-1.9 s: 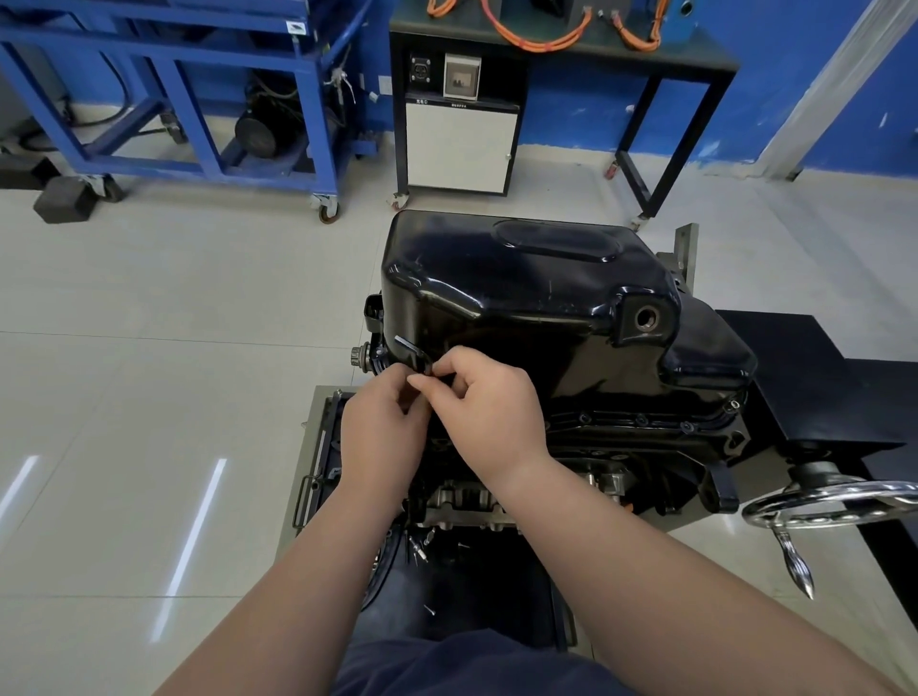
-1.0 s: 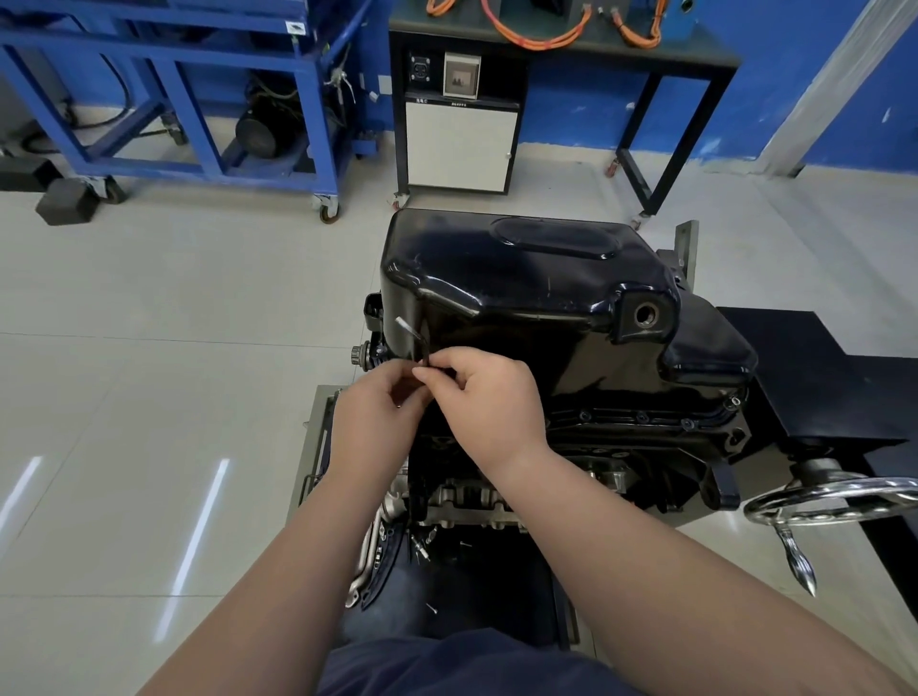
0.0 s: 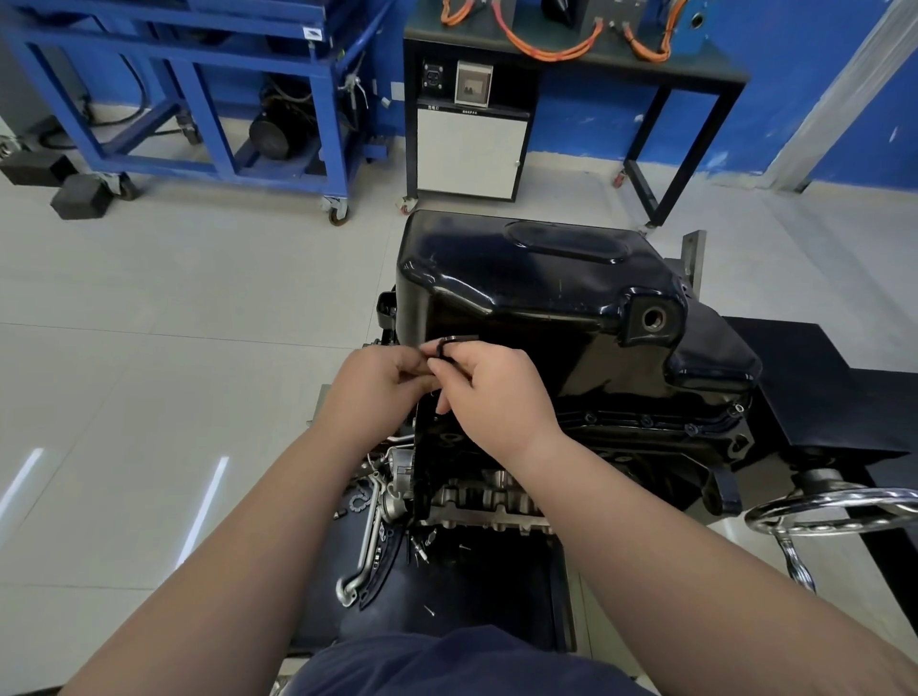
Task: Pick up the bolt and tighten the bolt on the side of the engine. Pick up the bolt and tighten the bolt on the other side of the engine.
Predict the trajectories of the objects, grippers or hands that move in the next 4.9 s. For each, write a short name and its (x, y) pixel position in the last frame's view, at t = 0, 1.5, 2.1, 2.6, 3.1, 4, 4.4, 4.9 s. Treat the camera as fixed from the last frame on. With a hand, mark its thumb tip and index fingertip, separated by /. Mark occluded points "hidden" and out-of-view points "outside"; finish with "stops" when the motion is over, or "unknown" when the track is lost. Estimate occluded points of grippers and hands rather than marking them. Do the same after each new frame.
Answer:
black L-shaped hex key: (443, 349) (449, 356) (442, 349) (447, 350) (438, 350) (886, 350) outside outside
left hand: (433, 377)/(438, 390) (427, 385)/(433, 387) (427, 372)/(432, 378) (437, 377)/(433, 373) (429, 381)/(436, 387) (846, 402)/(855, 399) outside outside
right hand: (433, 355)/(421, 351) (424, 363)/(437, 389) (428, 358)/(425, 347) (430, 335)/(496, 364) (423, 333)/(474, 371) (873, 331)/(857, 369) outside outside

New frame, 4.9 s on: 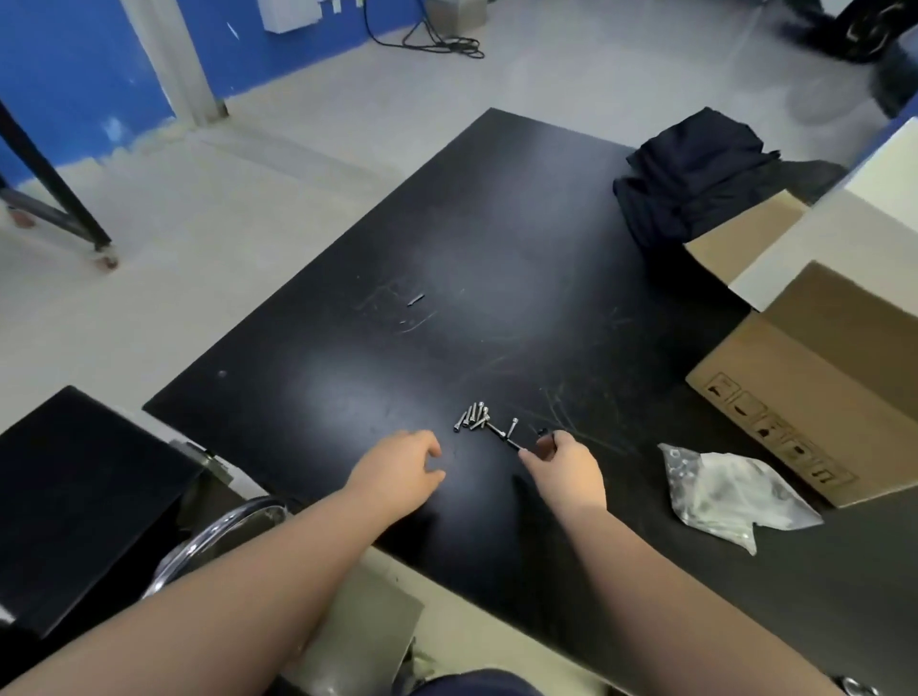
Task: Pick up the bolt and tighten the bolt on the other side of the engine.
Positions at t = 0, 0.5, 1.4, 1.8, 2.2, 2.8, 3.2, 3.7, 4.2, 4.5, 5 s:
black L-shaped hex key: (525, 448) (527, 442) (537, 438) (483, 470) (416, 458) outside outside outside outside outside outside
handful of silver bolts: (468, 418) (477, 414) (435, 444) (412, 460) (369, 507) outside outside outside outside outside outside
left hand: (442, 466)/(437, 448) (478, 417)/(455, 405) (425, 420)/(426, 409) (411, 456)/(421, 452) (373, 480)/(377, 494) outside outside outside outside outside outside
right hand: (523, 449)/(538, 446) (525, 440)/(536, 445) (534, 438)/(540, 444) (484, 474)/(494, 472) (403, 466)/(410, 465) outside outside outside outside outside outside

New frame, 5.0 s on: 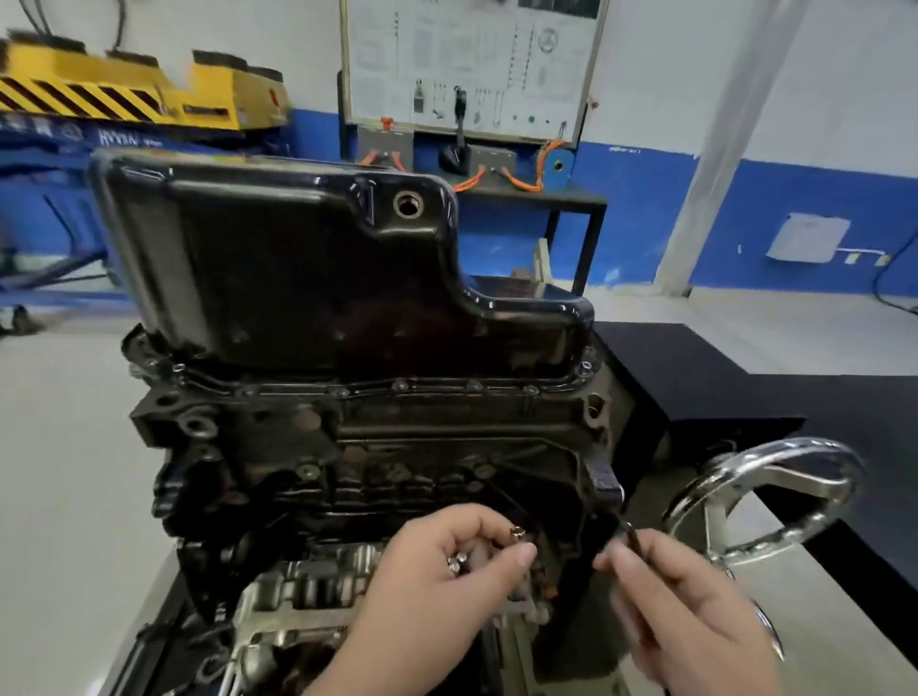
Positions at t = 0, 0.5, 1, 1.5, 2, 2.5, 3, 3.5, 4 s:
black L-shaped hex key: (633, 542) (615, 489) (664, 521) (695, 370) (593, 303) (583, 306) (593, 312) (600, 311) (589, 301)
silver socket-head bolt: (518, 534) (494, 493) (517, 442) (517, 351) (519, 356) (530, 363) (537, 367) (544, 371) (543, 372)
handful of silver bolts: (456, 563) (422, 510) (452, 462) hidden hidden hidden hidden hidden hidden
left hand: (534, 549)/(532, 556) (509, 500)/(500, 504) (524, 448)/(520, 464) (528, 352)/(524, 346) (520, 351)/(519, 344) (524, 357)/(526, 351) (533, 368)/(534, 360) (542, 371)/(545, 365) (543, 373)/(546, 368)
right hand: (603, 546)/(595, 577) (590, 486)/(555, 527) (647, 522)/(589, 555) (658, 359)/(627, 396) (620, 246)/(599, 266) (596, 257)/(576, 283) (609, 263)/(591, 288) (626, 259)/(606, 288) (602, 256)/(586, 286)

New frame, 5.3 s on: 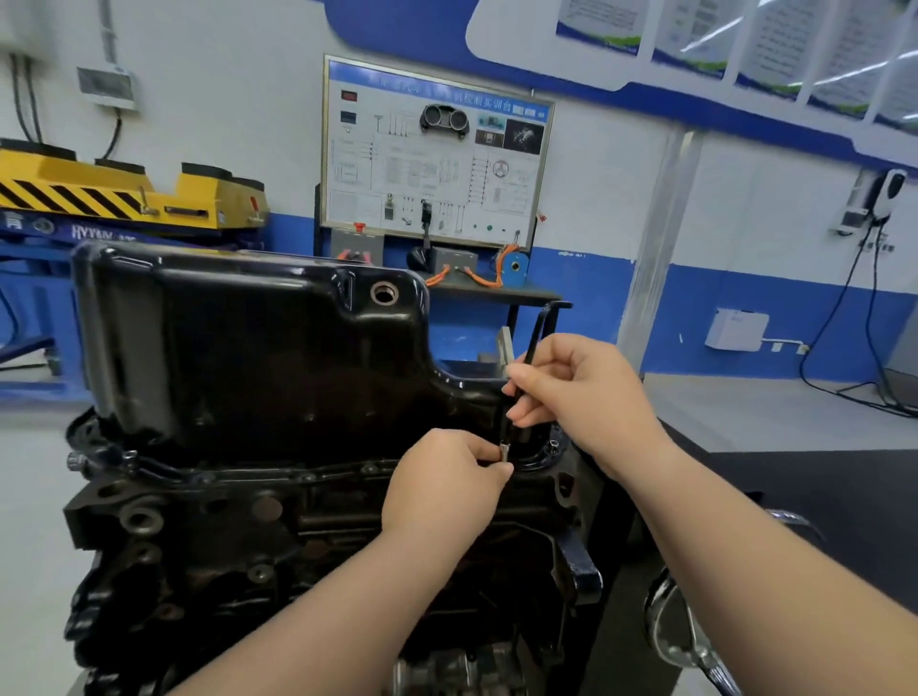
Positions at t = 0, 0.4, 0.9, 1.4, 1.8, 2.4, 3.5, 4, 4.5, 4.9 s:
left hand: (512, 447)/(507, 436) (511, 433)/(509, 431) (520, 435)/(514, 449) (515, 432)/(509, 449) (515, 428)/(515, 438) (521, 426)/(515, 448) (529, 433)/(492, 462) (523, 422)/(521, 429) (526, 423)/(524, 437) (529, 425)/(521, 447)
right hand: (506, 366)/(512, 378) (509, 364)/(517, 374) (495, 379)/(512, 386) (506, 376)/(497, 373) (502, 367)/(498, 361) (491, 363)/(496, 370) (526, 364)/(507, 358) (517, 364)/(501, 354) (504, 360)/(514, 385) (517, 360)/(504, 362)

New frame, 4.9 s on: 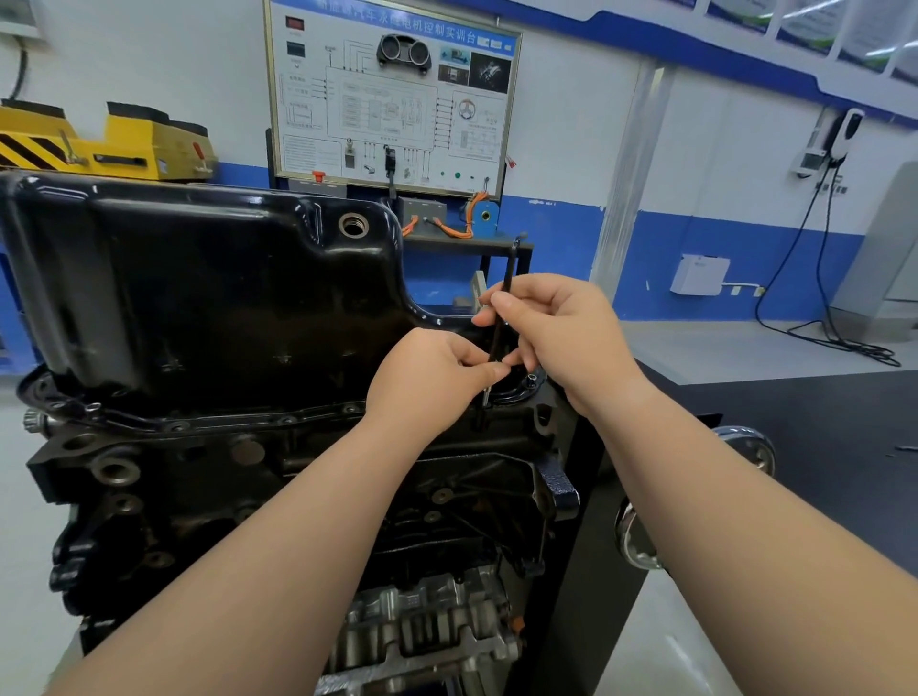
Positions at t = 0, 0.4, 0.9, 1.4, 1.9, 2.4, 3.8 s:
right hand: (495, 294)/(483, 295) (491, 297)/(473, 287) (487, 297)/(509, 313) (495, 297)/(505, 302) (495, 303)/(488, 299) (508, 305)/(484, 284) (505, 299)/(486, 285)

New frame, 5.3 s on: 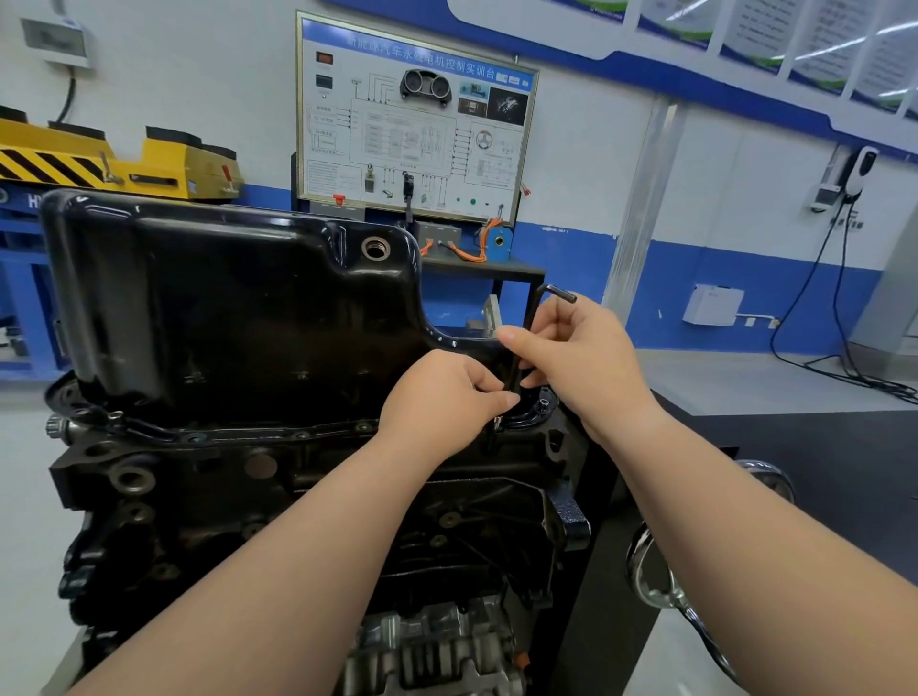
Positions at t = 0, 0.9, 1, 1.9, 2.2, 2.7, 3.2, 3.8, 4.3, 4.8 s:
black L-shaped hex key: (524, 333) (518, 335) (521, 332) (519, 336) (523, 335) (514, 341) (516, 334) (481, 347) (440, 384) (471, 379)
handful of silver bolts: hidden hidden hidden hidden hidden hidden hidden (418, 390) (404, 437) (418, 408)
left hand: (519, 388)/(514, 398) (518, 390)/(512, 402) (520, 391)/(513, 396) (518, 388)/(506, 406) (519, 391)/(509, 399) (517, 391)/(510, 402) (519, 394)/(513, 405) (428, 295)/(485, 348) (407, 358)/(449, 400) (405, 384)/(425, 408)
right hand: (497, 326)/(525, 336) (512, 336)/(499, 327) (503, 334)/(512, 335) (507, 338)/(494, 320) (496, 335)/(518, 342) (503, 331)/(493, 327) (501, 326)/(505, 342) (424, 353)/(429, 357) (399, 410)/(406, 411) (426, 390)/(436, 408)

